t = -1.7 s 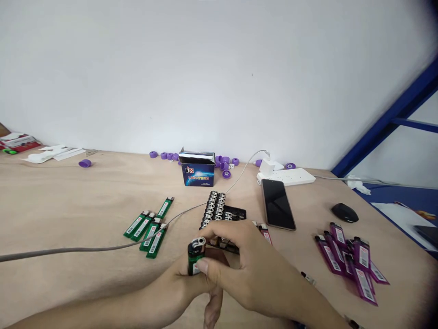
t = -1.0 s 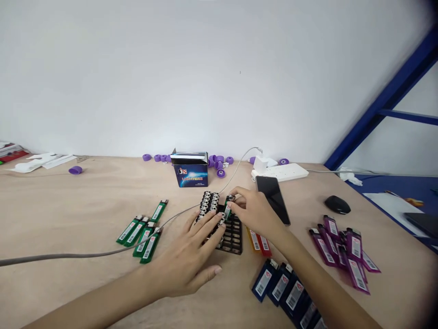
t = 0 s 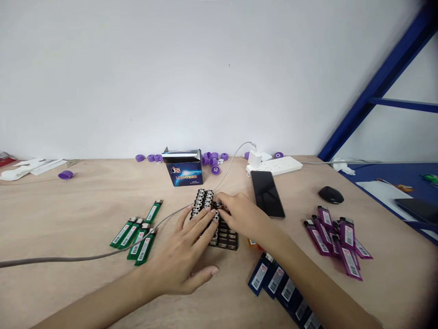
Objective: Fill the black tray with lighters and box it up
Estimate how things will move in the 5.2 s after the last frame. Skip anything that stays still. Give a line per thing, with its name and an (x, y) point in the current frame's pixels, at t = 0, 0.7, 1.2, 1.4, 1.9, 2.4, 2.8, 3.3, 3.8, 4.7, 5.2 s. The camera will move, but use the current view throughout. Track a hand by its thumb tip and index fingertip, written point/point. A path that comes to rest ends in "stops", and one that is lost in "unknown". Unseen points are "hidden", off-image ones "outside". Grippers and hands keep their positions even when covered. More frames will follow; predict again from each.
green lighter: (144, 249) (144, 249) (144, 248) (144, 248) (175, 304) (175, 320) (198, 318) (208, 309) (201, 294) (201, 296) (202, 292)
green lighter: (137, 243) (137, 243) (147, 258) (151, 264) (161, 280) (159, 281) (183, 289) (186, 269) (173, 298) (167, 305) (165, 308)
green lighter: hidden hidden hidden hidden hidden (172, 287) (192, 288) (184, 284) (175, 279) (171, 280) (172, 272)
left hand: (217, 269)/(223, 222) (216, 268)/(221, 223) (150, 276)/(163, 247) (152, 276)/(162, 246) outside/(189, 305) (165, 287)/(171, 268) (182, 300)/(190, 271) (194, 275)/(199, 260) (191, 271)/(193, 278) (182, 249)/(198, 266) (190, 259)/(186, 273)
right hand: (221, 209)/(216, 206) (226, 215)/(208, 209) (221, 213)/(208, 203) (217, 232)/(205, 213) (198, 288)/(183, 285) (181, 313)/(186, 279) (203, 313)/(201, 293) (207, 277)/(215, 300) (200, 273)/(206, 287) (201, 266)/(208, 286) (200, 278)/(207, 286)

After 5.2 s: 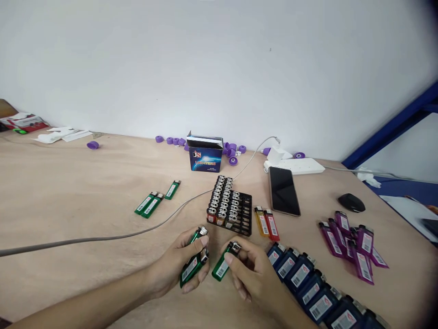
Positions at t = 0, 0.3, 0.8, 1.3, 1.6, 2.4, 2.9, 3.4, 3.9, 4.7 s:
green lighter: (224, 262) (280, 209) (245, 189) (240, 191) (239, 192) hidden hidden hidden hidden hidden
green lighter: (193, 268) (205, 263) (228, 244) (226, 248) (227, 248) (228, 255) (224, 255) (225, 246) (247, 178) (240, 188)
green lighter: (195, 242) (196, 256) (226, 241) (224, 243) (224, 244) (220, 251) (217, 243) (215, 244) (240, 224) (233, 207)
left hand: (213, 234)/(205, 246) (208, 256)/(209, 257) (230, 242)/(235, 211) (228, 242)/(235, 212) (228, 241)/(236, 211) (232, 250)/(235, 254) (234, 244)/(232, 255) (224, 251)/(235, 233) (222, 216)/(259, 201) (220, 208)/(249, 189)
right hand: (222, 251)/(223, 260) (287, 188)/(272, 201) (239, 183)/(241, 194) (237, 186)/(237, 195) (240, 189)/(241, 200) (252, 211)/(258, 220) (231, 243)/(232, 240) (230, 251)/(227, 244) (254, 172)/(255, 175) (241, 189)/(237, 191)

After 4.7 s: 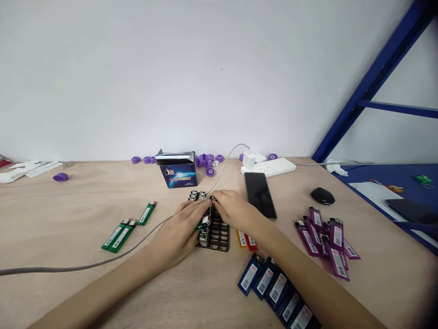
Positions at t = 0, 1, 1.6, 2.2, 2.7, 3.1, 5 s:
green lighter: (203, 224) (195, 220) (192, 214) (214, 199) (212, 198) (213, 199) hidden
green lighter: (123, 237) (123, 237) (123, 237) (123, 237) (123, 237) (123, 237) (151, 322)
left hand: (191, 227)/(216, 202) (194, 222)/(211, 199) (206, 228)/(201, 237) (212, 240)/(218, 206) (211, 240)/(217, 206) (211, 240)/(217, 207) (146, 320)/(158, 294)
right hand: (213, 202)/(211, 204) (215, 206)/(205, 210) (196, 201)/(193, 201) (217, 194)/(211, 195) (214, 197)/(208, 197) (215, 197)/(209, 195) (221, 190)/(214, 186)

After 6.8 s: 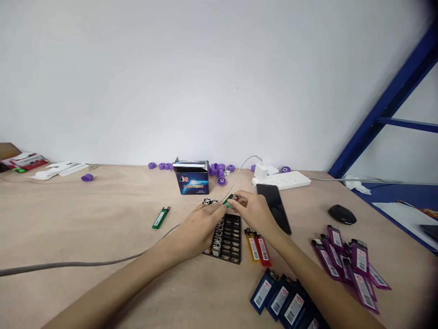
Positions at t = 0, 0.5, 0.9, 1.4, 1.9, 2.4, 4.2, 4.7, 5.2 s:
green lighter: hidden hidden hidden hidden (226, 223) (250, 191) (244, 207) (244, 222) (184, 257)
green lighter: (161, 218) (161, 218) (161, 218) (161, 218) (161, 218) (161, 218) (158, 226) (165, 225) (185, 218)
left hand: (214, 222)/(231, 219) (215, 220)/(231, 220) (216, 220)/(230, 221) (214, 213)/(227, 199) (229, 217)/(220, 187) (227, 222)/(229, 197) (176, 213)/(174, 206) (176, 223)/(181, 210) (193, 215)/(194, 198)
right hand: (230, 200)/(234, 207) (230, 207)/(227, 210) (231, 211)/(222, 213) (241, 190)/(236, 193) (227, 207)/(216, 207) (247, 183)/(246, 187) (246, 187)/(251, 194) (238, 193)/(244, 205) (179, 229)/(185, 234)

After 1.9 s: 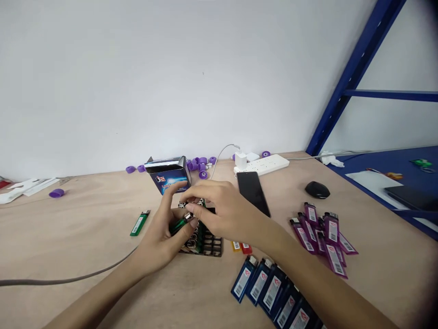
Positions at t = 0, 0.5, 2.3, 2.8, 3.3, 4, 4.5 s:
green lighter: (180, 223) (213, 183) (209, 199) (210, 215) (157, 261) (155, 222) (174, 205)
green lighter: (140, 223) (140, 223) (137, 232) (141, 231) (158, 221) (154, 217) (160, 204)
left hand: (196, 213)/(187, 183) (202, 218)/(203, 191) (156, 215)/(154, 209) (154, 226)/(159, 212) (165, 216)/(170, 198) (156, 213)/(164, 187) unknown
right hand: (190, 204)/(179, 205) (216, 174)/(215, 178) (205, 179)/(215, 186) (195, 187)/(207, 198) (138, 236)/(150, 240) (140, 206)/(153, 207) (164, 188)/(177, 190)

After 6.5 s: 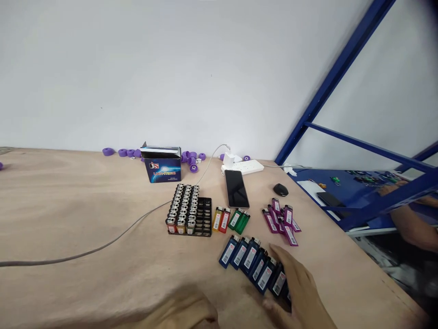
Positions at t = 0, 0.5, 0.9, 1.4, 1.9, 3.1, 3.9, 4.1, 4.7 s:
dark blue lighter: (291, 303) (285, 304) (274, 300) (279, 306) (218, 314) (205, 232) (200, 223) stops
dark blue lighter: (279, 281) (279, 297) (271, 295) (275, 302) (211, 314) (178, 241) (176, 249) (173, 250) (179, 250)
dark blue lighter: (266, 276) (266, 283) (258, 281) (260, 287) (195, 312) (169, 248) (167, 253) (162, 256) (165, 257)
right hand: (265, 285)/(272, 247) (264, 286)/(279, 250) (256, 285)/(268, 250) (259, 291)/(272, 252) (207, 295)/(198, 266) (216, 225)/(215, 226) (201, 222)/(198, 221) (206, 225)/(204, 217) (193, 247)/(192, 252)

